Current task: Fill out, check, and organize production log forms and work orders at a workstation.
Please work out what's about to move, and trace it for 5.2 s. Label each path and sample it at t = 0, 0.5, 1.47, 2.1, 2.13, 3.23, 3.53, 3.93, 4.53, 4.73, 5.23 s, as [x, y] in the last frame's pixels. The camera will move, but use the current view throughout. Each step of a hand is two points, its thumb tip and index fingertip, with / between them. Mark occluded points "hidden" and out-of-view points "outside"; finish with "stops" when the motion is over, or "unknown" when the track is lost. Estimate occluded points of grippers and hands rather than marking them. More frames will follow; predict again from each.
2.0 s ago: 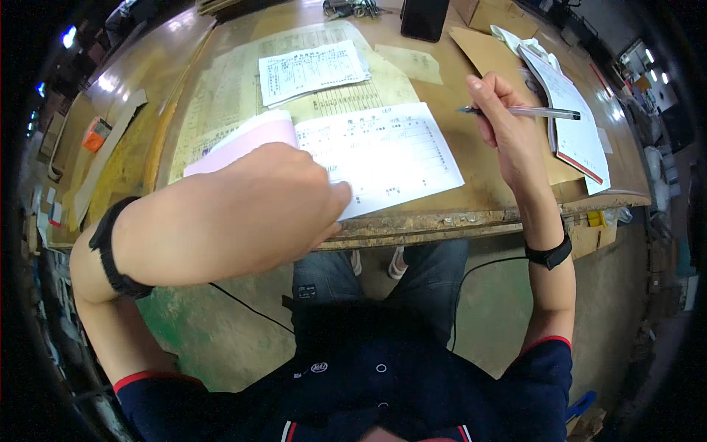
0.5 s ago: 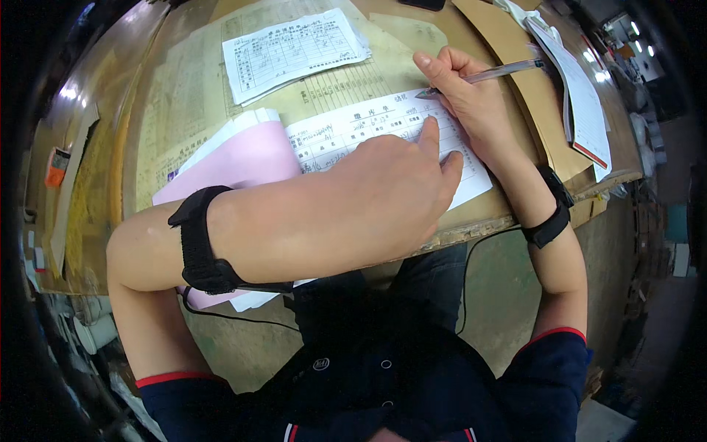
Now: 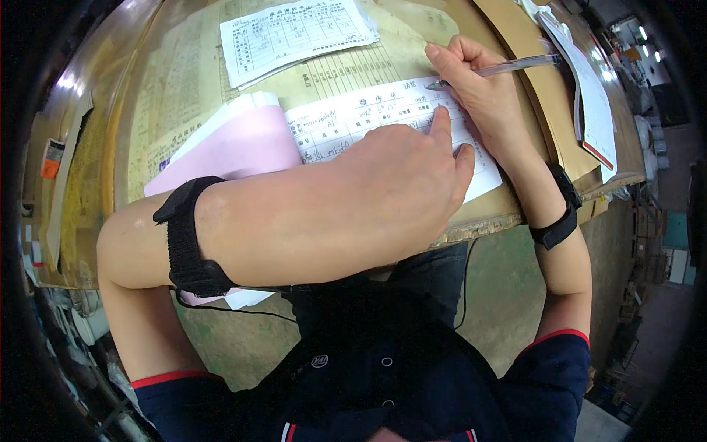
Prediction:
clear ballpoint pen: [495, 70] [498, 70] [499, 67] [502, 69] [502, 69] [509, 67] [507, 69] [505, 70] [508, 70] [525, 74] [528, 106]
left hand: [423, 198]/[444, 149] [419, 202]/[447, 147] [414, 199]/[449, 146] [423, 200]/[454, 143] [423, 201]/[454, 143] [412, 204]/[449, 142] [412, 201]/[455, 143] [420, 198]/[453, 149] [408, 204]/[452, 148] [389, 217]/[442, 153] [417, 215]/[458, 162]
right hand: [429, 49]/[455, 78] [432, 45]/[459, 77] [435, 49]/[458, 78] [439, 46]/[462, 77] [439, 47]/[462, 77] [442, 47]/[462, 76] [443, 48]/[463, 77] [444, 45]/[466, 76] [446, 53]/[465, 79] [458, 52]/[477, 84] [468, 71]/[492, 109]

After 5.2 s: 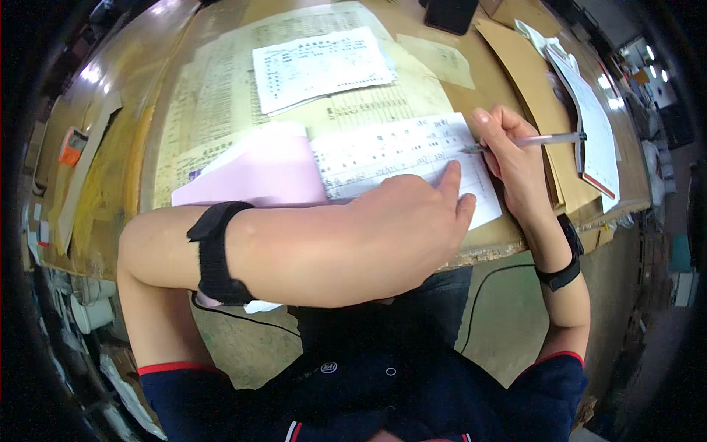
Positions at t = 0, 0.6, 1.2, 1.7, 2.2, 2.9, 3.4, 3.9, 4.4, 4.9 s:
right hand: [473, 110]/[494, 145] [461, 109]/[480, 143] [458, 112]/[482, 147] [455, 115]/[482, 148] [457, 115]/[479, 146] [453, 119]/[478, 149] [455, 118]/[480, 148] [471, 110]/[493, 141] [462, 114]/[486, 145] [457, 119]/[483, 147]

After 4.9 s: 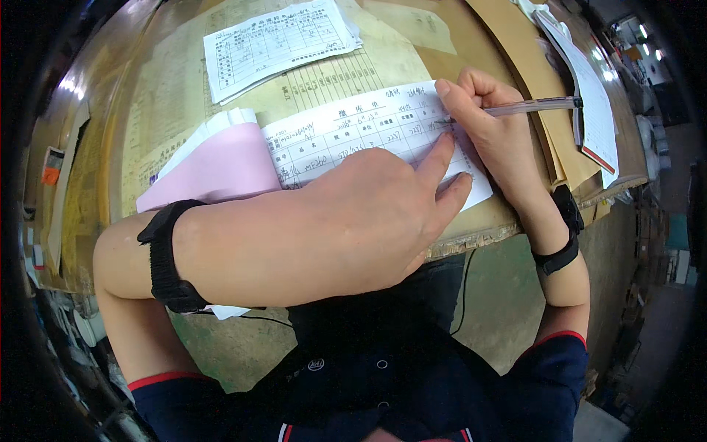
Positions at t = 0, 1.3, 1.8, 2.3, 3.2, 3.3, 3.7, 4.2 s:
clear ballpoint pen: [510, 108] [514, 108] [518, 106] [519, 109] [421, 9] [397, 14] [468, 9] [558, 46]
small printed form slip: [278, 46] [278, 46] [278, 46] [278, 46] [278, 46] [305, 32] [330, 28] [391, 20]
left hand: [414, 238]/[447, 176] [414, 233]/[453, 172] [412, 234]/[447, 174] [410, 234]/[443, 175] [283, 73]/[287, 23] [277, 77]/[282, 24] [263, 86]/[282, 17] [307, 148]/[317, 59]
right hand: [437, 87]/[470, 117] [449, 83]/[477, 116] [449, 83]/[478, 115] [454, 80]/[480, 115] [361, 18]/[379, 24] [351, 30]/[366, 27] [416, 12]/[426, 6] [489, 8]/[485, 9]

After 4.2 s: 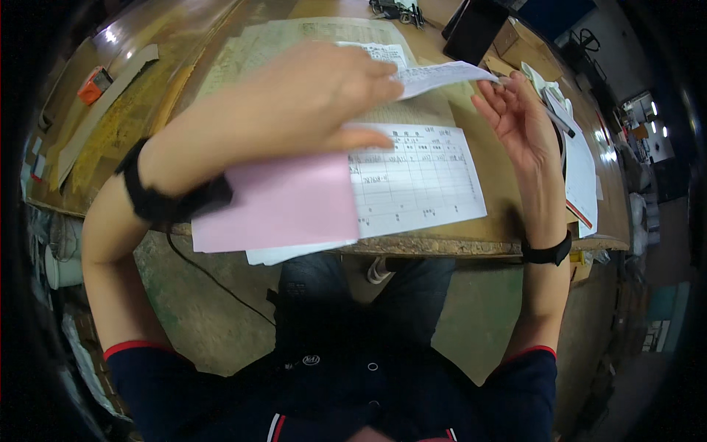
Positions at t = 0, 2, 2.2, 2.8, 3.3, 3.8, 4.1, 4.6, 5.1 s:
clear ballpoint pen: [548, 113] [506, 215] [505, 214] [521, 209] [522, 208] [524, 210] [529, 204] stops
small printed form slip: [440, 77] [437, 207] [434, 205] [440, 204] [446, 200] [446, 199] [453, 206] stops
left hand: [368, 146]/[392, 89] [410, 244]/[424, 229] [408, 242]/[422, 227] [411, 246]/[437, 226] [418, 242]/[452, 221] [426, 245]/[453, 218] [420, 253]/[451, 226] [420, 250]/[459, 224] [417, 250]/[458, 224]
right hand: [506, 81]/[503, 81] [452, 190]/[474, 217] [453, 188]/[475, 215] [473, 179]/[490, 209] [475, 183]/[492, 210] [479, 181]/[494, 209] [490, 176]/[508, 207] [484, 185]/[499, 212] [486, 182]/[503, 209]

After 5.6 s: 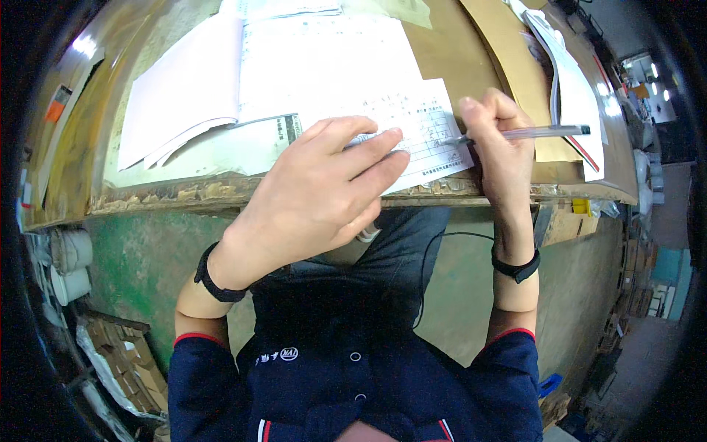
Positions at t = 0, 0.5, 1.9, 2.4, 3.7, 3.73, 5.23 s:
clear ballpoint pen: [516, 134] [551, 212] [505, 135] [514, 137] [513, 195] [510, 195] [547, 188]
small printed form slip: [400, 135] [502, 64] [403, 143] [408, 142] [408, 139] [408, 139] [498, 90]
left hand: [360, 196]/[404, 158] [379, 190]/[421, 134] [365, 194]/[395, 159] [364, 193]/[394, 158] [361, 193]/[387, 159] [361, 193]/[386, 160] [344, 193]/[386, 160]
right hand: [462, 98]/[482, 133] [452, 139]/[451, 120] [431, 105]/[463, 141] [454, 98]/[478, 134] [511, 167]/[492, 153] [504, 163]/[487, 154] [533, 130]/[525, 124]

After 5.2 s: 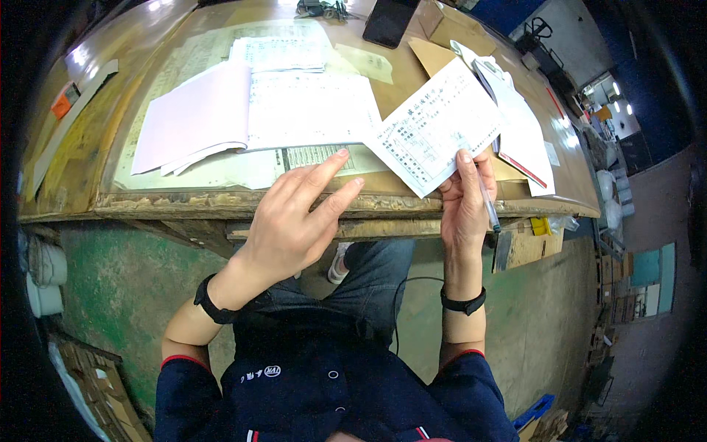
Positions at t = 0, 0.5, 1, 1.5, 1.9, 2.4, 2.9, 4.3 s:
clear ballpoint pen: [485, 196] [480, 201] [479, 203] [455, 222] [413, 204] [423, 154] [424, 165] [431, 168]
small printed form slip: [439, 126] [441, 127] [446, 127] [449, 121] [351, 176] [344, 181] [341, 186] [342, 186]
left hand: [322, 210]/[355, 181] [323, 215]/[346, 189] [323, 216]/[345, 190] [322, 215]/[346, 186] [317, 214]/[339, 191] [308, 221]/[341, 189] stops
right hand: [468, 152]/[462, 150] [467, 159]/[460, 150] [469, 157]/[464, 154] [440, 167]/[452, 162] [377, 204]/[387, 179] [374, 139]/[381, 170] [362, 149]/[388, 175] [376, 145]/[399, 173]

